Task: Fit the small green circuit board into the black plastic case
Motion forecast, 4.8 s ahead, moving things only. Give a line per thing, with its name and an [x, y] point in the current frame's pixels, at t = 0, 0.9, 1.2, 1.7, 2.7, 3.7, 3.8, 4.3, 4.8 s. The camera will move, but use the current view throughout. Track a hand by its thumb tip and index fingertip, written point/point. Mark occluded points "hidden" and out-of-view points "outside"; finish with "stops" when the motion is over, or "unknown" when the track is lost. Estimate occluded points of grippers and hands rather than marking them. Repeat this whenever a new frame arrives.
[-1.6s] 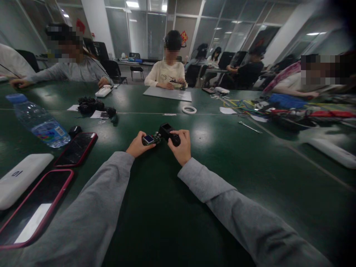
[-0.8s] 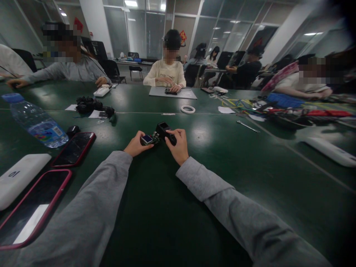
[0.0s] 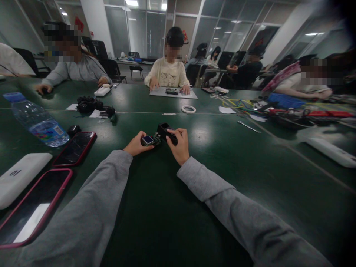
left hand: [153, 148]/[146, 139] [153, 148]/[147, 140] [154, 148]/[147, 139] [154, 148]/[147, 138] [144, 138]/[140, 126] [144, 136]/[144, 129] [145, 137]/[144, 130] [149, 141]/[149, 131] [151, 144]/[152, 134]
right hand: [169, 137]/[169, 130] [169, 137]/[168, 130] [169, 137]/[168, 129] [177, 132]/[176, 127] [175, 133]/[175, 130] [169, 135]/[168, 133] [170, 135]/[168, 133] [172, 133]/[170, 131] [173, 133]/[171, 131]

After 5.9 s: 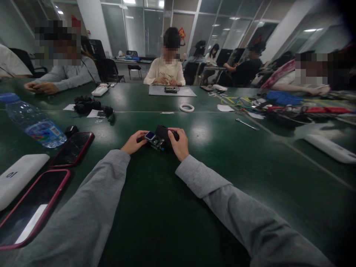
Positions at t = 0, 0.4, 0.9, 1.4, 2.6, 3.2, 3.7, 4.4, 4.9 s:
black plastic case: [165, 134] [164, 133] [162, 134] [161, 133] [160, 133] [158, 134] [156, 136] stops
right hand: [171, 131]/[169, 130] [168, 134]/[167, 129] [165, 136]/[164, 130] [163, 137]/[163, 131] [163, 138]/[162, 132] [162, 139]/[161, 132] [159, 141]/[160, 134] stops

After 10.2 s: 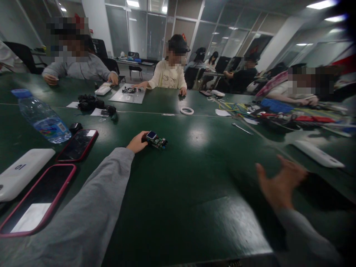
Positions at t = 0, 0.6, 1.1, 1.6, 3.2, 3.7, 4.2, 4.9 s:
black plastic case: [325, 191] [325, 191] [325, 191] [325, 191] [325, 191] [273, 161] [251, 148] [152, 145]
left hand: [147, 143]/[151, 133] [150, 143]/[152, 133] [152, 138]/[152, 133] [149, 134]/[150, 132] [149, 136]/[151, 134] [149, 135]/[152, 136] [149, 135]/[152, 136] [149, 132]/[152, 136]
right hand: [247, 164]/[262, 149] [159, 142]/[158, 134] [158, 140]/[160, 134] [164, 135]/[165, 135] unknown

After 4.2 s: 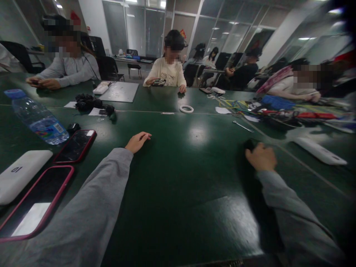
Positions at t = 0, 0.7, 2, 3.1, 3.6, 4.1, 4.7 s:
small green circuit board with display: hidden [151, 140] hidden [157, 136] [159, 135] hidden hidden
black plastic case: [252, 146] [151, 145] [159, 137] [159, 139] [161, 138] [158, 138] [158, 139]
right hand: [246, 148]/[259, 145] [154, 148]/[152, 137] [161, 138]/[164, 132] [166, 132]/[165, 138] [171, 131]/[169, 130] [156, 145]/[157, 131] [158, 144]/[157, 134]

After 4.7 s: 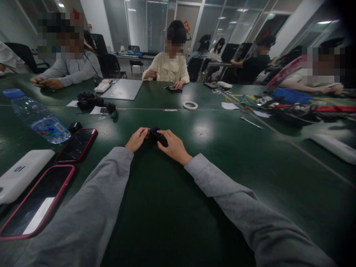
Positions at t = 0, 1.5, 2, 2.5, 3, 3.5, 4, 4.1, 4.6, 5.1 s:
black plastic case: [159, 137] [158, 137] [158, 138] [158, 137] [158, 137] [158, 137] [173, 125] [176, 125] [172, 129] [171, 129]
right hand: [160, 143]/[158, 132] [159, 142]/[158, 132] [159, 143]/[158, 131] [159, 142]/[158, 131] [159, 143]/[158, 131] [159, 142]/[158, 131] [174, 129]/[177, 117] [177, 127]/[180, 118] [172, 132]/[175, 123] [170, 133]/[176, 124]

